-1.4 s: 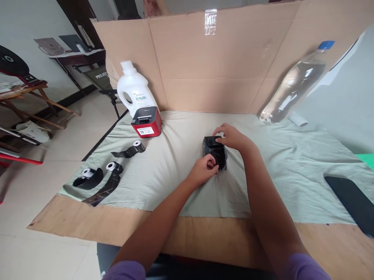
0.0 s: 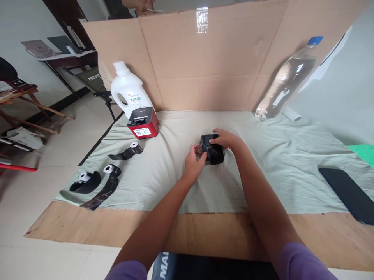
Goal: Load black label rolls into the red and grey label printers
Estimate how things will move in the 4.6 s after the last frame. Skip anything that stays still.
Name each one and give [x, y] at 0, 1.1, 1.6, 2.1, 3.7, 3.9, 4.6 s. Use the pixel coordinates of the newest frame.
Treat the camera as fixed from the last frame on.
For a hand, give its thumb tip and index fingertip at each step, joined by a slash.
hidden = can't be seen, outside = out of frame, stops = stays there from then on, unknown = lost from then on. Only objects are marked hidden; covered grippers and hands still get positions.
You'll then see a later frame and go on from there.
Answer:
dark grey label printer: [212, 149] [225, 135] [266, 126] [269, 129] stops
red label printer with black lid: [143, 123] [143, 123] [143, 123] [143, 123] [143, 123] [150, 122] [153, 120]
left hand: [205, 153]/[201, 146] [231, 144]/[216, 127] [277, 131]/[259, 118] [279, 138]/[261, 122] [233, 130]/[230, 123] [149, 112]/[144, 107] [135, 120]/[135, 115]
right hand: [210, 142]/[212, 131] [229, 123]/[230, 121] [283, 117]/[277, 117] [284, 123]/[271, 122] [285, 116]/[284, 117] [232, 114]/[231, 111] [144, 128]/[157, 111]

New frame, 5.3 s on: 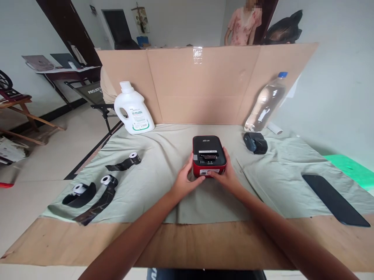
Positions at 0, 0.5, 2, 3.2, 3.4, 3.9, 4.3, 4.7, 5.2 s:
left hand: [204, 177]/[193, 152] [203, 178]/[194, 155] [188, 159]/[182, 147] [195, 160]/[201, 145] [196, 156]/[198, 142] [197, 151]/[193, 138] [198, 146]/[198, 137] [203, 145]/[204, 152] [206, 158]/[208, 160]
right hand: [208, 172]/[223, 146] [207, 176]/[223, 151] [210, 176]/[224, 153] [210, 176]/[222, 152] [210, 176]/[222, 152] [210, 176]/[223, 152] [210, 176]/[222, 153] stops

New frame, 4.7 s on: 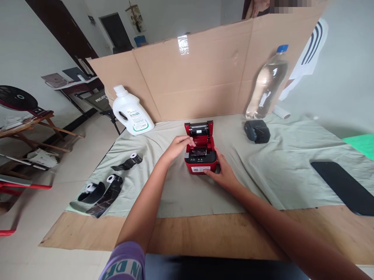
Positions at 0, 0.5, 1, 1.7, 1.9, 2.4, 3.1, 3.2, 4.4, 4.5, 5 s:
red label printer with black lid: [200, 151] [201, 152] [201, 150] [201, 150] [201, 150] [201, 150] [201, 150] [201, 150] [191, 153] stops
thin black label roll: [199, 152] [203, 149] [147, 152] [132, 170] stops
black label roll with white core: [134, 159] [134, 159] [134, 159] [134, 159] [134, 159] [134, 159] [132, 157] [133, 156] [183, 145] [186, 144] [193, 148]
left hand: [193, 139]/[196, 146] [200, 152]/[202, 154] [151, 153]/[147, 149] [114, 173]/[108, 170] [116, 178]/[109, 174] [86, 186]/[80, 184] [132, 160]/[135, 151] [132, 161]/[137, 152] [182, 142]/[187, 135] [185, 140]/[190, 134] [191, 144]/[196, 140]
right hand: [205, 170]/[214, 146] [205, 170]/[213, 146] [205, 169]/[213, 146] [204, 168]/[213, 146] [204, 168]/[213, 146] [204, 168]/[213, 146] [204, 168]/[212, 146] [205, 168]/[212, 146] [189, 127]/[183, 125] [193, 125]/[186, 124] [197, 144]/[191, 138]

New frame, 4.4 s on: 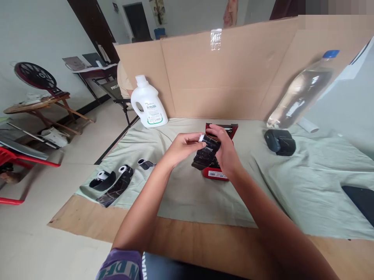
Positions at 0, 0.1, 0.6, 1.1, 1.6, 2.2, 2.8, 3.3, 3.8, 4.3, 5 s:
red label printer with black lid: [219, 161] [219, 161] [219, 161] [219, 161] [219, 161] [221, 155] [220, 158] [220, 158] [221, 158] [220, 158] [172, 130]
black label roll with white core: [208, 148] [211, 146] [215, 150] [217, 155] [216, 150] [221, 156] hidden hidden hidden hidden hidden
left hand: [210, 144]/[213, 137] [211, 143]/[215, 136] [214, 147]/[218, 144] [214, 159]/[217, 151] [219, 169]/[224, 161] [215, 167]/[225, 164] [208, 151]/[210, 138] [208, 154]/[210, 138] [208, 152]/[208, 141] [221, 158]/[213, 142] [166, 134]/[169, 121]
right hand: [219, 129]/[210, 126] [224, 127]/[214, 125] [221, 148]/[215, 141] [224, 148]/[213, 144] [223, 149]/[212, 144] [237, 129]/[233, 133] [234, 152]/[230, 140] [232, 154]/[230, 140] [234, 153]/[230, 140] [234, 153]/[231, 140] [172, 144]/[178, 120]

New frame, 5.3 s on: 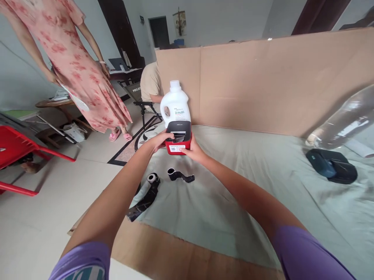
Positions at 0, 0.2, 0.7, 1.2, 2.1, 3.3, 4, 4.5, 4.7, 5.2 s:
dark grey label printer: [331, 166] [331, 166] [331, 166] [328, 165] [265, 182] [265, 184] [267, 184] [268, 184] [268, 182] [267, 180]
left hand: [175, 139]/[177, 131] [176, 141]/[178, 134] [206, 152]/[204, 130] [297, 259]/[295, 229] [297, 264]/[297, 249] [250, 177]/[248, 172] [248, 174]/[249, 166] [255, 172]/[250, 164] [257, 176]/[249, 166] [258, 180]/[249, 168]
right hand: [177, 148]/[185, 129] [177, 149]/[185, 131] [276, 168]/[278, 156] [316, 163]/[337, 159] [251, 180]/[269, 164] [284, 176]/[270, 171] [292, 178]/[275, 171] [289, 179]/[276, 168] [285, 176]/[273, 165] [264, 169]/[259, 167]

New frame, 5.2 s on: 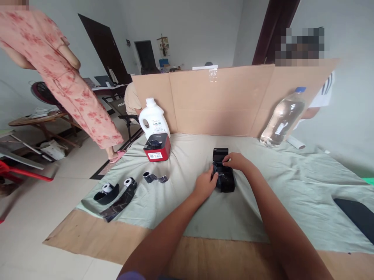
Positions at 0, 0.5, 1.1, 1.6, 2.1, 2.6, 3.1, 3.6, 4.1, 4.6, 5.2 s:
thin black label roll: [150, 177] [150, 177] [150, 177] [150, 177] [150, 177] [150, 177] [148, 177] [217, 146] [222, 167] [223, 169] [223, 170]
black label roll with white core: [224, 168] [224, 169] [225, 159] [203, 160] [194, 163] [157, 167] stops
left hand: [216, 173]/[213, 165] [217, 173]/[213, 165] [217, 174]/[215, 165] [217, 174]/[215, 171] [217, 175]/[216, 168] [218, 173]/[212, 165] [218, 173]/[213, 164] [218, 173]/[213, 166] [217, 178]/[217, 163] [218, 179]/[221, 170] [219, 180]/[224, 174]
right hand: [224, 164]/[221, 163] [224, 171]/[219, 168] [225, 154]/[224, 154] [204, 154]/[207, 157] [192, 156]/[193, 153] [154, 164]/[155, 162] [147, 178]/[144, 178] [215, 150]/[217, 147] [227, 164]/[223, 162] [226, 168]/[223, 165] [226, 167]/[221, 163]

